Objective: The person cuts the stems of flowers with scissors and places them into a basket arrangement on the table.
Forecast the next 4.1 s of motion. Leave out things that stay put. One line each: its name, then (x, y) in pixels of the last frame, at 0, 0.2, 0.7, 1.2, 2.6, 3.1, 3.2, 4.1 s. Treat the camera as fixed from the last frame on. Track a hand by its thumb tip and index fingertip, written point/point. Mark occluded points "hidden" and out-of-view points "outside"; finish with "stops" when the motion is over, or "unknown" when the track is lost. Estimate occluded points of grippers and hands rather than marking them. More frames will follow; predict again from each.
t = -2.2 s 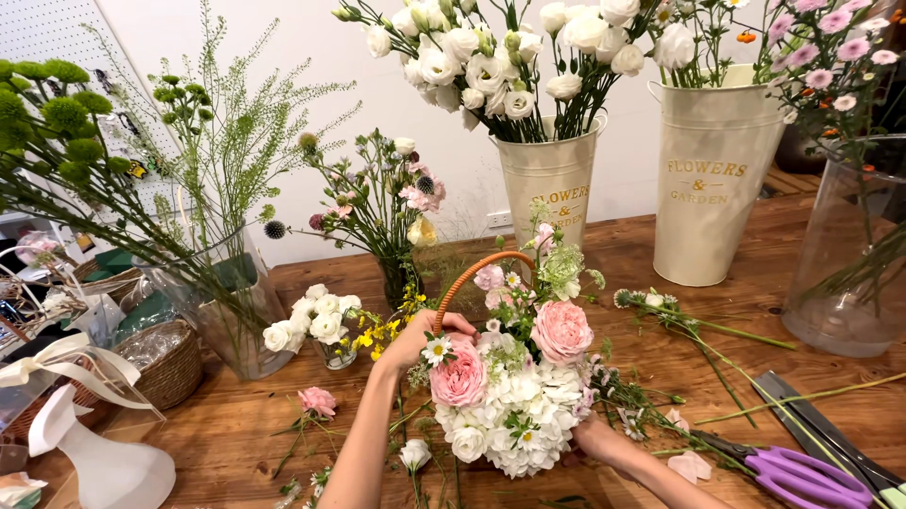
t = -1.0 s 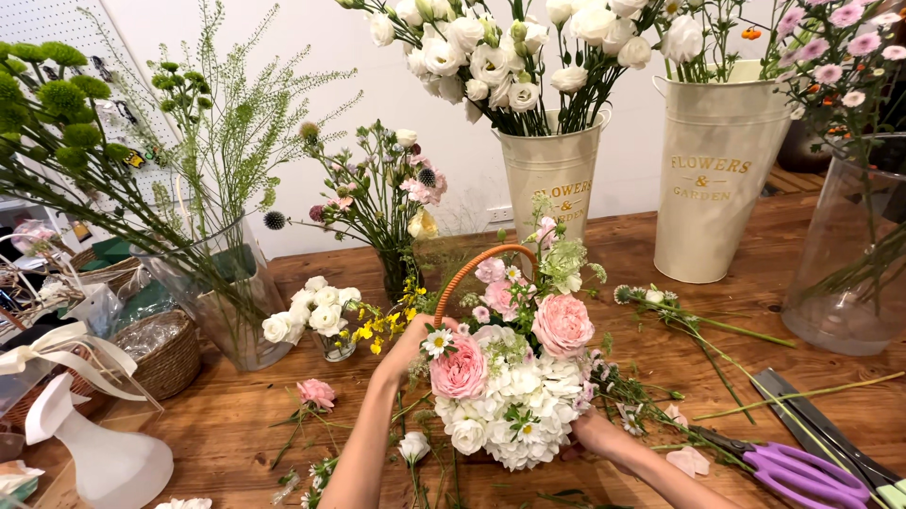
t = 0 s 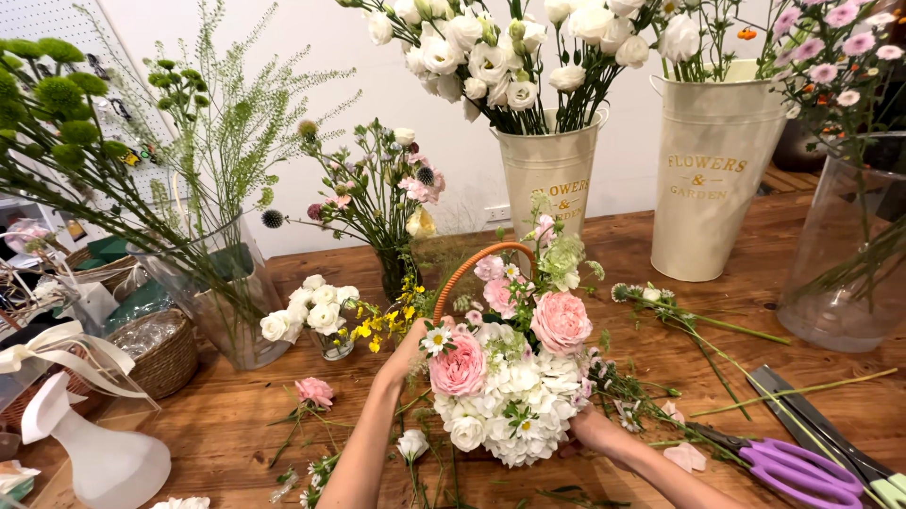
left hand: (443, 365)/(437, 354) (421, 458)/(413, 436) (454, 345)/(440, 318) (455, 346)/(441, 309) (443, 345)/(436, 311) (453, 350)/(452, 329) (453, 344)/(454, 328) (437, 333)/(443, 340)
right hand: (561, 427)/(550, 418) (555, 429)/(544, 431) (596, 434)/(613, 445) (465, 329)/(471, 310) (466, 319)/(465, 299) (604, 340)/(593, 349) (586, 367)/(569, 362) (539, 448)/(545, 419)

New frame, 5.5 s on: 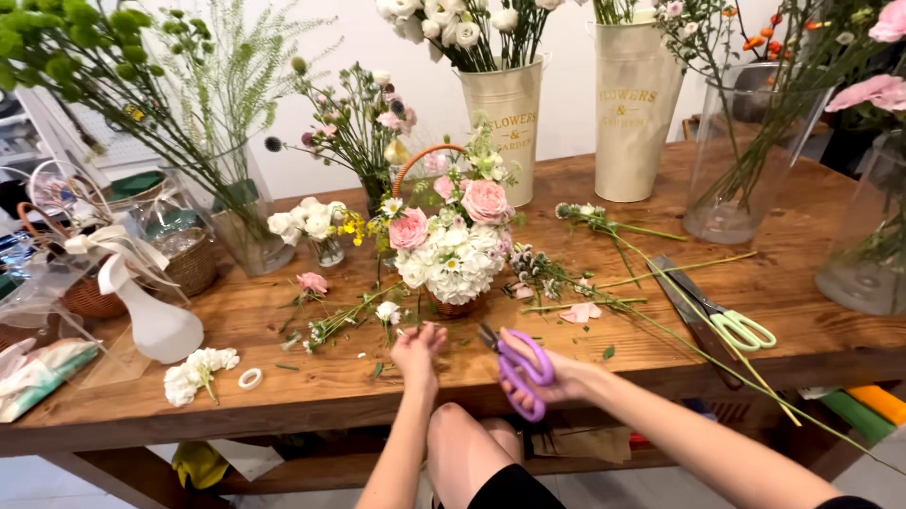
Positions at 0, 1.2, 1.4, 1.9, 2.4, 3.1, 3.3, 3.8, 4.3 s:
purple-handled scissors: (518, 368) (550, 336) (546, 337) (548, 344) (548, 342) stops
green lace flower sprig: (422, 314) (366, 238) (383, 234) (426, 224) (426, 216) stops
left hand: (432, 325)/(423, 328) (363, 267)/(362, 258) (382, 247)/(384, 248) (387, 243)/(413, 238) (421, 240)/(429, 233) (421, 242)/(432, 238) (416, 242)/(410, 239) (425, 236)/(411, 236) (425, 239)/(414, 242)
right hand: (508, 333)/(502, 376) (542, 336)/(547, 317) (538, 345)/(543, 322) (539, 351)/(545, 322) stops

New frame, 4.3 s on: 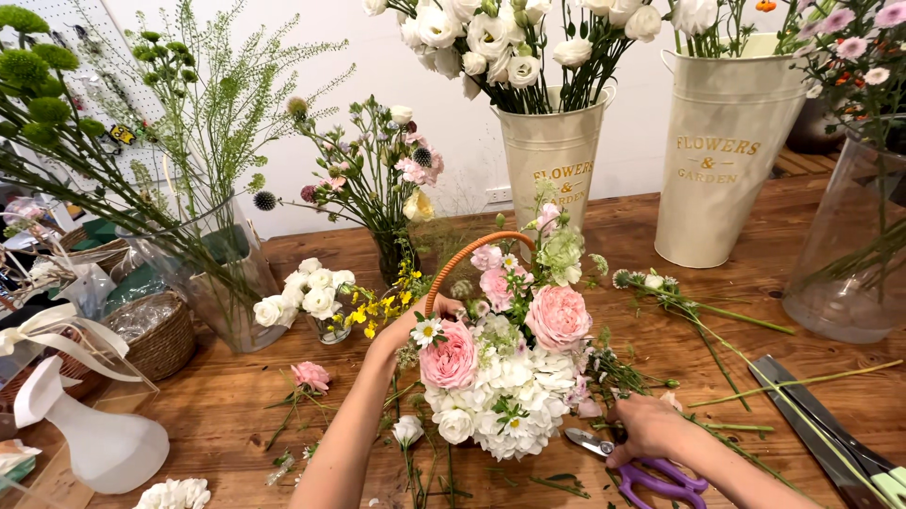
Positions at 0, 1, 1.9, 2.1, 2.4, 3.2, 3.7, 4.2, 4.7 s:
flower basket with orange handle: (501, 362) (501, 362) (501, 362) (501, 362) (501, 362) (501, 362) (499, 360) (509, 362) (523, 386)
green lace flower sprig: (462, 288) (464, 309) (467, 298) (468, 296) (464, 295) hidden hidden (475, 285) (475, 285)
left hand: (461, 326)/(448, 331) (452, 326)/(455, 324) (454, 327)/(463, 319) (454, 325)/(465, 318) (454, 328)/(462, 318) (452, 218)/(471, 245) (435, 276)/(448, 258) (475, 248)/(475, 250) (419, 279)/(413, 257)
right hand: (609, 468)/(611, 418) (612, 471)/(614, 419) (610, 469)/(612, 418) (610, 470)/(613, 418) (610, 468)/(613, 417) (575, 413)/(572, 392) (590, 421)/(585, 402) (640, 450)/(634, 430) (652, 485)/(628, 431)

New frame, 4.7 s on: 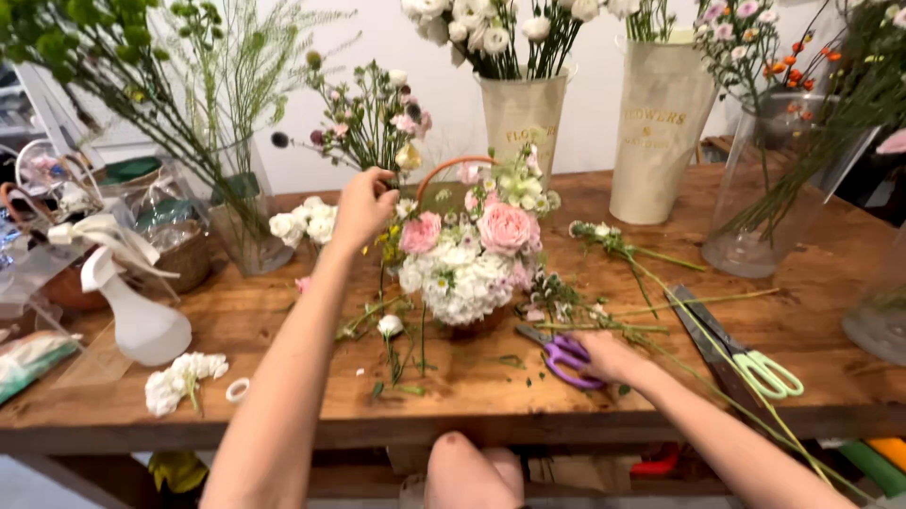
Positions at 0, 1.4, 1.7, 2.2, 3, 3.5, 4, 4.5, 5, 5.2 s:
purple-handled scissors: (563, 355) (588, 359) (590, 360) (599, 372) (665, 334) (690, 310) (690, 352) (679, 358) stops
branching stem of small asters: (563, 300) (563, 300) (563, 300) (563, 300) (563, 300) (587, 253) (561, 292) stops
left hand: (400, 193)/(397, 178) (455, 364)/(452, 361) (455, 366)/(451, 362) (455, 352)/(453, 350) (565, 346)/(573, 347) (613, 298)/(609, 297) (611, 314)/(607, 313) (611, 317)/(609, 318) (614, 315)/(614, 317) (618, 315)/(617, 317)
right hand: (576, 372)/(564, 336) (581, 390)/(586, 358) (585, 386)/(589, 354) (597, 391)/(592, 359) (663, 347)/(666, 322) (676, 329)/(683, 291) (686, 369)/(683, 338) (680, 377)/(681, 341) (665, 376)/(683, 343) (658, 370)/(680, 340)

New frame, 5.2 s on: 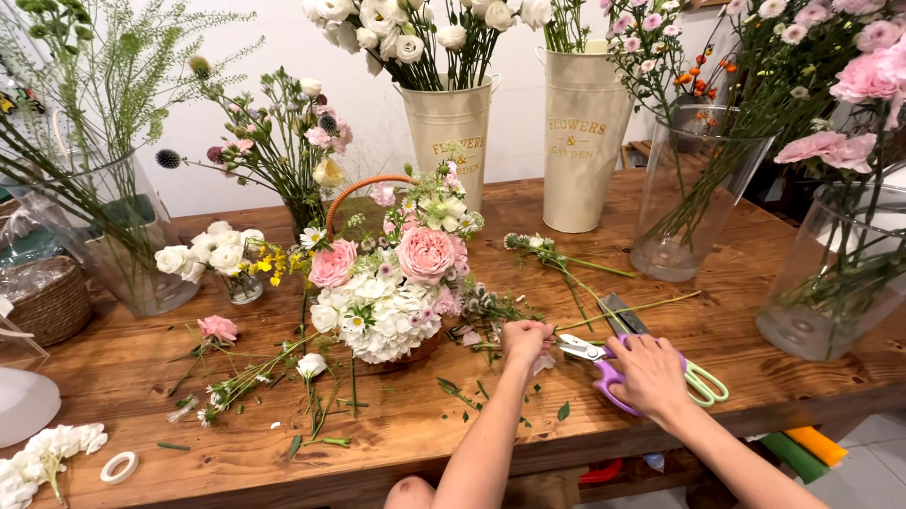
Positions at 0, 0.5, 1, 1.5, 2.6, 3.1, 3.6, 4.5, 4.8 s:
purple-handled scissors: (606, 366) (598, 367) (534, 388) (530, 401) stops
branching stem of small asters: (494, 307) (486, 321) (468, 336) stops
small pale aster sprig: hidden (525, 292) (497, 318) (492, 333) (498, 284) (514, 282) (536, 284) (499, 290) (519, 279)
left hand: (552, 328)/(552, 330) (546, 318)/(540, 323) (508, 345)/(503, 353) (497, 336)/(493, 330) (501, 301)/(501, 300) (514, 295)/(515, 306) (521, 307)/(521, 302) (509, 295)/(509, 304) (523, 312)/(521, 302)
right hand: (593, 381)/(611, 348) (587, 364)/(604, 356) (519, 390)/(515, 353) (496, 339)/(488, 353) (498, 330)/(490, 321) (516, 317)/(510, 315) (530, 318)/(526, 314) (532, 316)/(526, 312) (521, 315)/(513, 310)

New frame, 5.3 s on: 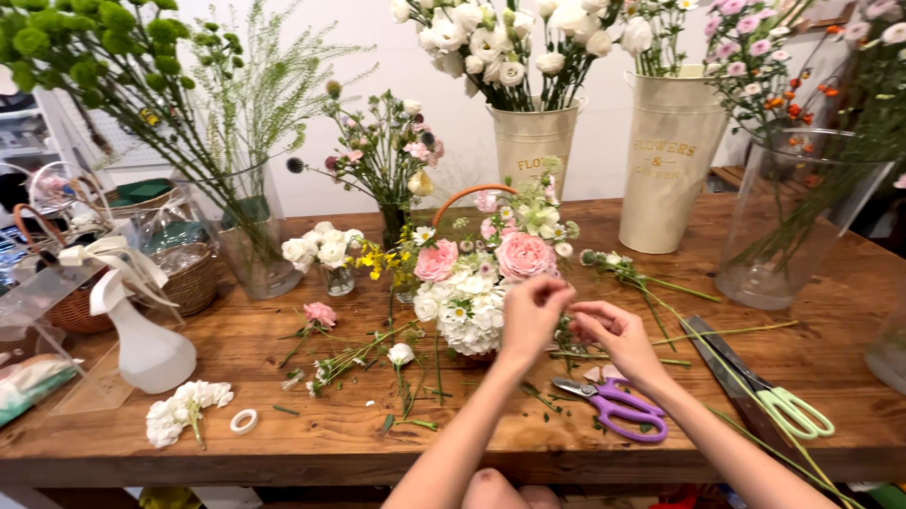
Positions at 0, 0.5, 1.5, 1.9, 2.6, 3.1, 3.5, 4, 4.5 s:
small pale aster sprig: (563, 262) (370, 301) (401, 263) (391, 262) (365, 292) (390, 280) (413, 284) (417, 287) (409, 292)
left hand: (576, 294)/(573, 288) (363, 308)/(364, 304) (414, 284)/(407, 279) (399, 276)/(395, 273) (388, 304)/(381, 303) (395, 286)/(393, 287) (421, 288)/(418, 289) (434, 300)/(436, 297) (434, 296)/(437, 292)
right hand: (576, 316)/(569, 304) (557, 344)/(549, 348) (566, 325)/(567, 304) (560, 322)/(561, 301) (572, 334)/(571, 321) (552, 333)/(554, 318) (542, 343)/(539, 331) (543, 347)/(540, 336) (543, 346)/(538, 338)

